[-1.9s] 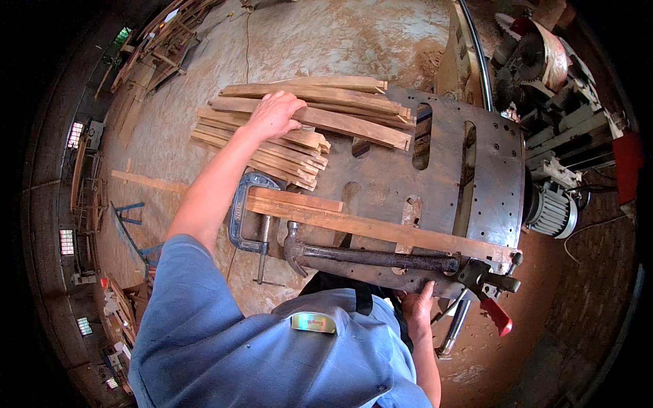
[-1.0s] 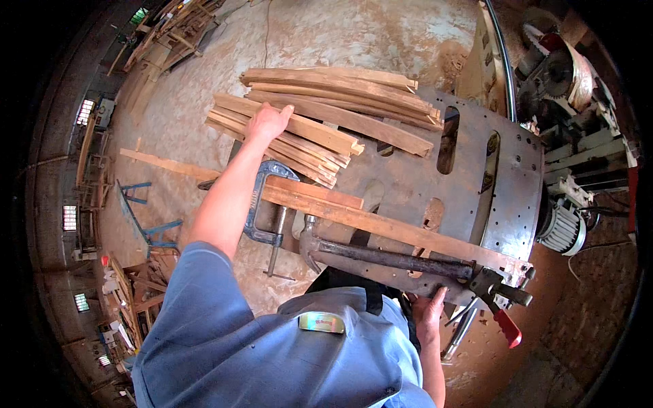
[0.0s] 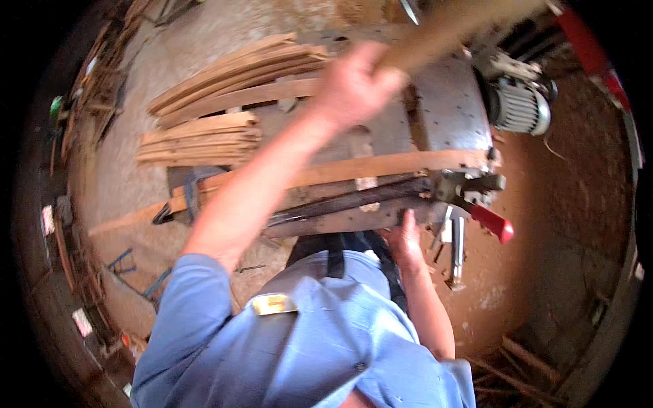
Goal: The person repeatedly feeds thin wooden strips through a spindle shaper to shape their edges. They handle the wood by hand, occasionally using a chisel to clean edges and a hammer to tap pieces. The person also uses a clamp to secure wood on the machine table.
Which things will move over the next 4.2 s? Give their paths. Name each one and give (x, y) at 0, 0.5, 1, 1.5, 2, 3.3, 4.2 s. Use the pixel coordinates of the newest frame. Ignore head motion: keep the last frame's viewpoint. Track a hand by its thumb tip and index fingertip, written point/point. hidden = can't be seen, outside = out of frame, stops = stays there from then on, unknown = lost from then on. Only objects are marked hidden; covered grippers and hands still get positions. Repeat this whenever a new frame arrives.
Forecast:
curved wooden strip: (418, 49) (401, 145) (409, 139) (418, 133) (407, 129) (372, 85) (235, 92)
slotted metal sliding table: (357, 138) (353, 132) (367, 129) (377, 121) (375, 121) (362, 108) (356, 114)
left hand: (393, 78)/(386, 56) (418, 157)/(411, 139) (400, 146)/(399, 133) (383, 166)/(403, 132) (382, 159)/(402, 128) (386, 80)/(385, 83) (237, 105)/(236, 80)
right hand: (409, 208)/(392, 202) (411, 209)/(394, 200) (401, 206)/(390, 202) (395, 199)/(388, 195) (393, 189)/(385, 184) (405, 182)/(392, 175) (419, 187)/(405, 176)

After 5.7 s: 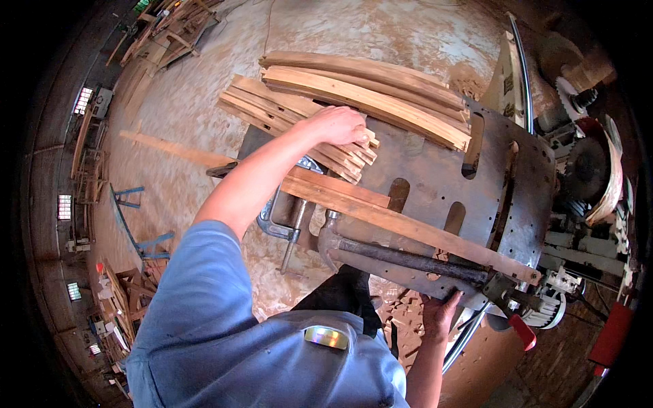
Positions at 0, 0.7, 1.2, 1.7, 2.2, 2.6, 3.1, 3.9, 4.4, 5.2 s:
curved wooden strip: (301, 105) (300, 105) (341, 140) (324, 106) (365, 238) (381, 303) (426, 321) (429, 309) (451, 311) (449, 300)
slotted metal sliding table: (428, 194) (432, 196) (430, 199) (436, 195) (429, 231) (424, 269) (422, 271) (418, 268) (432, 279) (432, 279)
left hand: (365, 137)/(361, 126) (420, 159)/(388, 141) (349, 157)/(356, 140) (351, 51)/(344, 14) (328, 221)/(334, 196) (330, 282)/(345, 276) (409, 319)/(419, 306) (429, 307)/(424, 303) (406, 318)/(434, 304) (410, 313)/(438, 302)
right hand: (462, 293)/(454, 274) (465, 293)/(454, 276) (459, 291)/(450, 273) (452, 281)/(443, 268) (428, 311)/(419, 299) (411, 335)/(404, 319) (408, 341)/(398, 326) (412, 345)/(399, 329) (407, 339)/(398, 327) (412, 328)/(402, 314)

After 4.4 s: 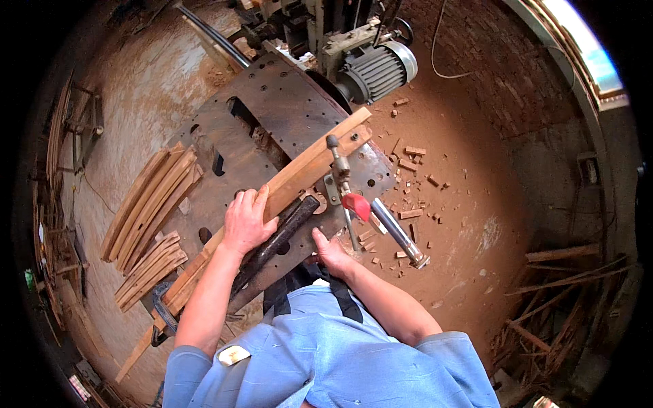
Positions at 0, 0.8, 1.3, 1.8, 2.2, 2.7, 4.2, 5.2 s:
curved wooden strip: (291, 172) (284, 171) (267, 168) (145, 199) (140, 208) (144, 201) stops
curved wooden strip: hidden hidden (142, 269) (142, 269) (142, 269) (141, 267) (199, 238) (274, 191)
slotted metal sliding table: (263, 178) (259, 179) (231, 184) (237, 188) (243, 191) (246, 189) (253, 185) (247, 198)
left hand: (273, 220)/(264, 187) (269, 214)/(262, 182) (278, 171)/(259, 166) (139, 224)/(129, 213) (134, 239)/(125, 230) (151, 264)/(142, 253) (194, 254)/(180, 235) (302, 184)/(292, 176)
right hand: (313, 228)/(306, 231) (306, 219)/(298, 221) (315, 205)/(303, 206) (323, 205)/(309, 206) (327, 204)/(314, 205) (331, 202)/(316, 201) (316, 211)/(305, 211) (329, 231)/(317, 236)

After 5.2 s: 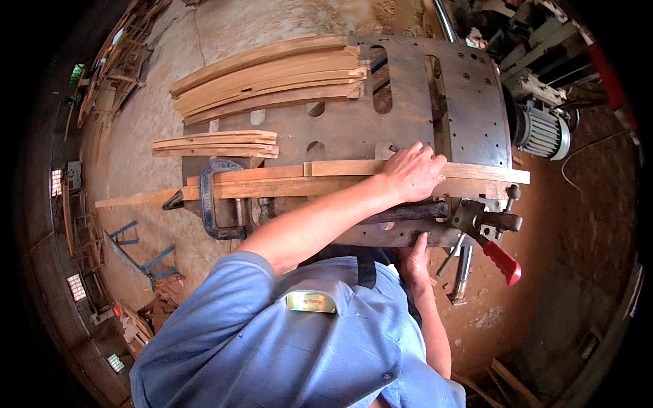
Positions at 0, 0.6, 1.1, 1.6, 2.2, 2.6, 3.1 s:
curved wooden strip: (418, 168) (452, 172) (465, 176) (459, 179) (431, 164) (434, 144) (250, 90)
slotted metal sliding table: (372, 143) (395, 143) (412, 144) (410, 144) (379, 127) stops
left hand: (442, 180)/(437, 164) (434, 178)/(439, 159) (421, 193)/(438, 162) (422, 186)/(439, 157) (454, 168)/(436, 148) (474, 153)/(459, 133) (267, 86)/(264, 66)
right hand: (426, 229)/(408, 221) (417, 230)/(410, 228) (422, 222)/(410, 216) (420, 213)/(407, 206) (433, 207)/(417, 193) (441, 209)/(425, 197) (440, 211)/(423, 199)

